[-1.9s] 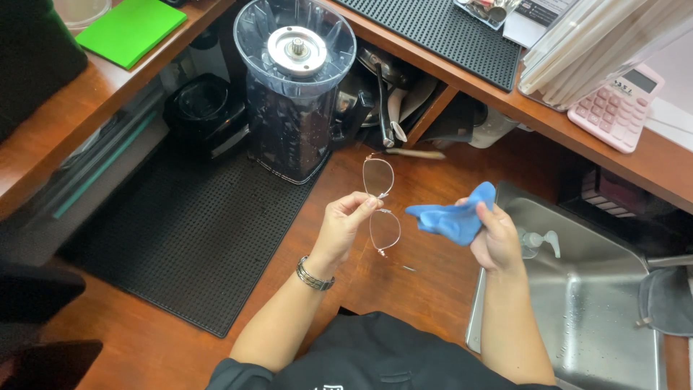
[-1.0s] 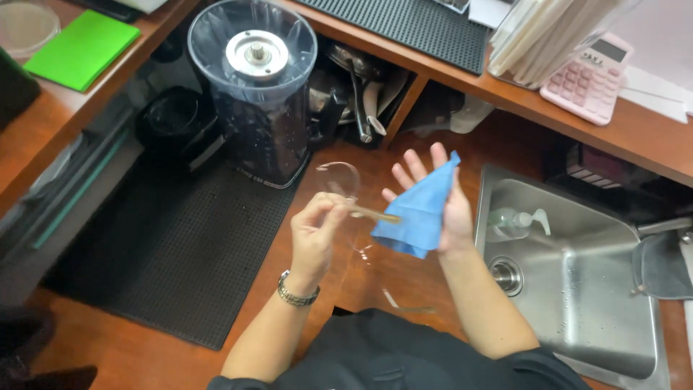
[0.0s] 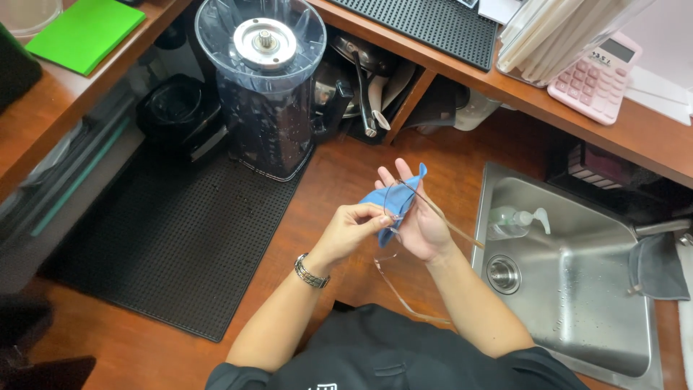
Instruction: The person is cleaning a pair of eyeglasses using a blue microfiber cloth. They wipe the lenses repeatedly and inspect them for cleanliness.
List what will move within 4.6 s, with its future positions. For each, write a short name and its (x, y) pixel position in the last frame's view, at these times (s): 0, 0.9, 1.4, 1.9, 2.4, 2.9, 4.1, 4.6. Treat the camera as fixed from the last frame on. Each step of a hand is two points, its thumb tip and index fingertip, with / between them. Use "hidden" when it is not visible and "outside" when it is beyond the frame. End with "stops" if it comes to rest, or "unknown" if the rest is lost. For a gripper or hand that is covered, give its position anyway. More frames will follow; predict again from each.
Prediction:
thin metal-framed eyeglasses: (393, 224) (390, 222) (386, 217) (359, 187) (353, 185) (366, 181) (380, 205) (375, 196)
blue microfiber cloth: (394, 200) (391, 190) (392, 193) (442, 228) (459, 196) (362, 217) (370, 217) (367, 221)
left hand: (393, 220)/(392, 221) (391, 218)/(390, 218) (384, 215)/(384, 217) (354, 187)/(359, 188) (348, 182)/(350, 180) (374, 211)/(367, 201) (378, 204)/(377, 195) (365, 190)/(368, 194)
right hand: (420, 179)/(403, 162) (417, 173)/(393, 161) (405, 189)/(397, 183) (449, 187)/(445, 192) (459, 160)/(459, 173) (372, 220)/(372, 218) (373, 218)/(377, 226) (370, 222)/(370, 231)

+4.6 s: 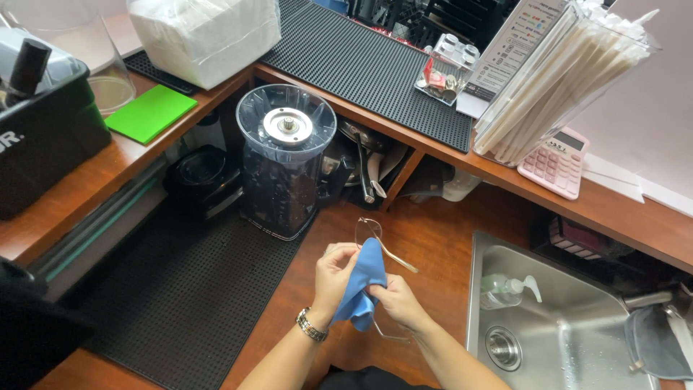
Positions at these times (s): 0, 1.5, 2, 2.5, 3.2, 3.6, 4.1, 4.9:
thin metal-framed eyeglasses: (370, 260) (374, 268) (382, 273) (354, 245) (330, 238) (338, 241) (360, 254) (376, 267)
blue microfiber cloth: (363, 285) (364, 287) (373, 285) (358, 288) (411, 292) (396, 298) (368, 272) (376, 290)
left hand: (362, 254)/(364, 258) (369, 263)/(371, 259) (379, 272)/(378, 272) (348, 242)/(352, 247) (326, 236)/(327, 237) (334, 238)/(337, 240) (361, 256)/(362, 258) (365, 260)/(371, 264)
right hand: (365, 287)/(365, 295) (369, 287)/(373, 299) (377, 278)/(369, 276) (364, 281)/(362, 294) (415, 279)/(418, 277) (404, 290)/(398, 286) (369, 279)/(371, 255) (375, 306)/(374, 310)

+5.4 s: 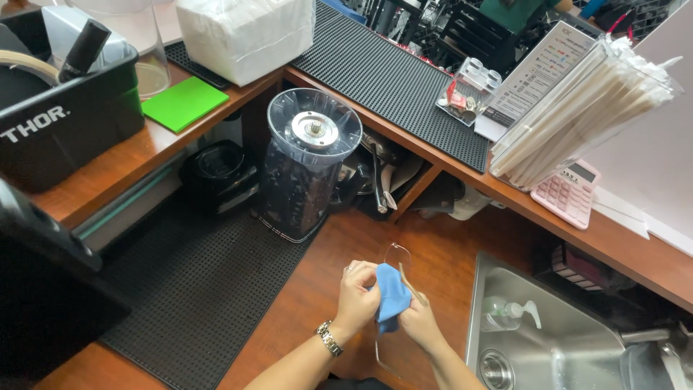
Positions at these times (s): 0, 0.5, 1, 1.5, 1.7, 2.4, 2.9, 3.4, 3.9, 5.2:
thin metal-framed eyeglasses: (394, 283) (391, 281) (387, 288) (396, 279) (407, 287) (404, 284) (401, 281) (396, 301) (397, 302) (399, 311)
blue microfiber cloth: (391, 295) (387, 292) (383, 296) (380, 306) (390, 310) (415, 307) (429, 302) (433, 290) (430, 287) (428, 294)
left hand: (384, 277)/(387, 282) (381, 276)/(383, 282) (384, 279)/(388, 281) (395, 269)/(396, 273) (403, 281)/(404, 287) (404, 281)/(404, 286) (405, 284)/(404, 288) (383, 291)/(388, 283) (393, 299)/(379, 303) (394, 312)/(386, 318)
right hand: (397, 306)/(388, 306) (392, 309)/(378, 291) (383, 297)/(381, 301) (380, 313)/(378, 316) (380, 301)/(379, 305) (404, 304)/(409, 319) (414, 291)/(412, 289) (420, 290)/(413, 284) (419, 272)/(420, 278) (422, 285)/(422, 265)

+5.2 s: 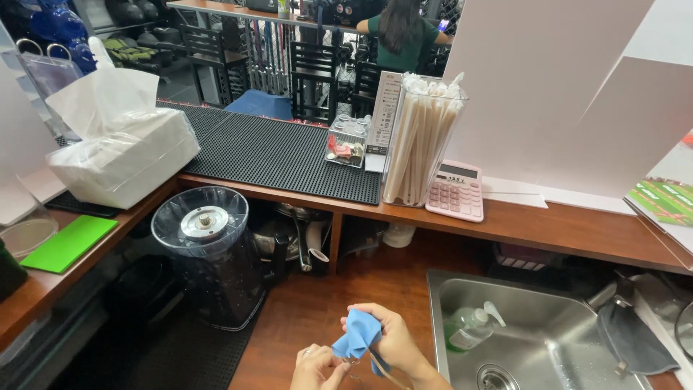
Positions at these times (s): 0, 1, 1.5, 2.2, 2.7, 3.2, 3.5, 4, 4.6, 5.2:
thin metal-framed eyeglasses: (353, 362) (308, 325) (308, 328) (331, 357) (325, 326) (337, 330) (338, 331) (351, 347) (327, 337) (332, 343)
blue microfiber cloth: (360, 336) (399, 346) (394, 372) (349, 320) (376, 327) (388, 350) (390, 354) (391, 339) (380, 355) (378, 354)
left hand: (348, 365)/(342, 375) (307, 323)/(309, 329) (307, 324)/(310, 327) (334, 353)/(340, 358) (289, 337)/(300, 337) (295, 337)/(308, 337) (297, 338)/(309, 338) (313, 345)/(314, 336) (293, 338)/(288, 332) (295, 338)/(291, 332)
right hand: (350, 329)/(348, 309) (394, 346)/(393, 313) (381, 338)/(381, 357) (318, 304)/(320, 309) (353, 302)/(351, 286) (363, 325)/(357, 316) (364, 328)/(358, 320) (377, 308)/(365, 298) (379, 332)/(373, 329) (379, 330)/(375, 328)

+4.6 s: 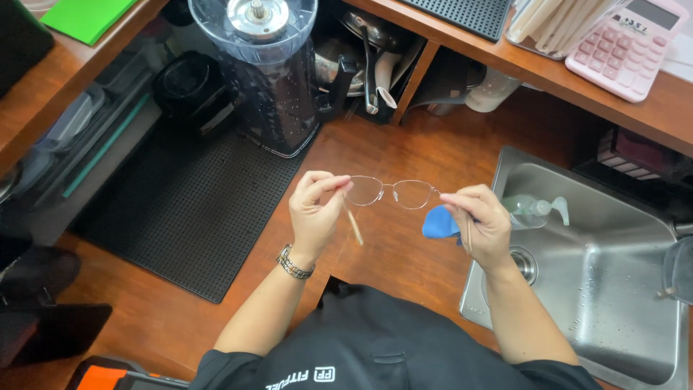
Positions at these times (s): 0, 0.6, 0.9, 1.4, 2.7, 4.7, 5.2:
thin metal-framed eyeglasses: (388, 191) (394, 199) (356, 218) (296, 153) (223, 150) hidden outside
blue microfiber cloth: (441, 223) (442, 223) (432, 249) (432, 258) (418, 315) hidden outside
left hand: (351, 183)/(347, 176) (354, 183)/(351, 176) (340, 164)/(345, 165) (333, 126)/(339, 126) (289, 92)/(300, 94) outside outside
right hand: (446, 201)/(442, 196) (450, 201)/(448, 197) (439, 231)/(439, 206) (427, 229)/(419, 220) (396, 288)/(387, 283) unknown

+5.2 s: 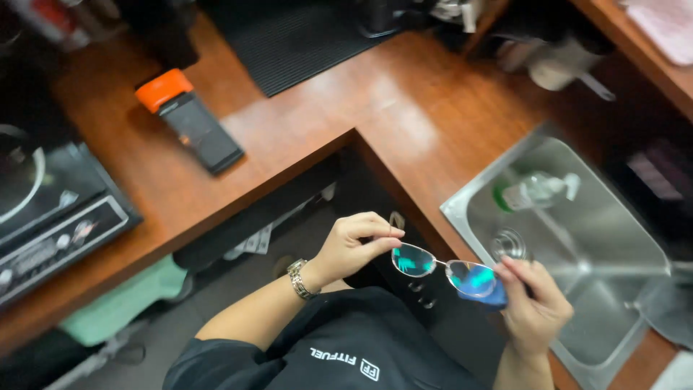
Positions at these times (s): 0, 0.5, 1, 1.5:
thin metal-framed eyeglasses: (442, 268) (336, 182) (296, 151) (297, 124)
blue microfiber cloth: (483, 289) (381, 190) (340, 155) (351, 130)
left hand: (399, 243)/(399, 237) (306, 179)/(307, 170) (272, 153)/(278, 150) (277, 133)/(276, 141)
right hand: (503, 268)/(508, 260) (372, 170)/(371, 164) (328, 141)/(325, 139) (323, 127)/(315, 127)

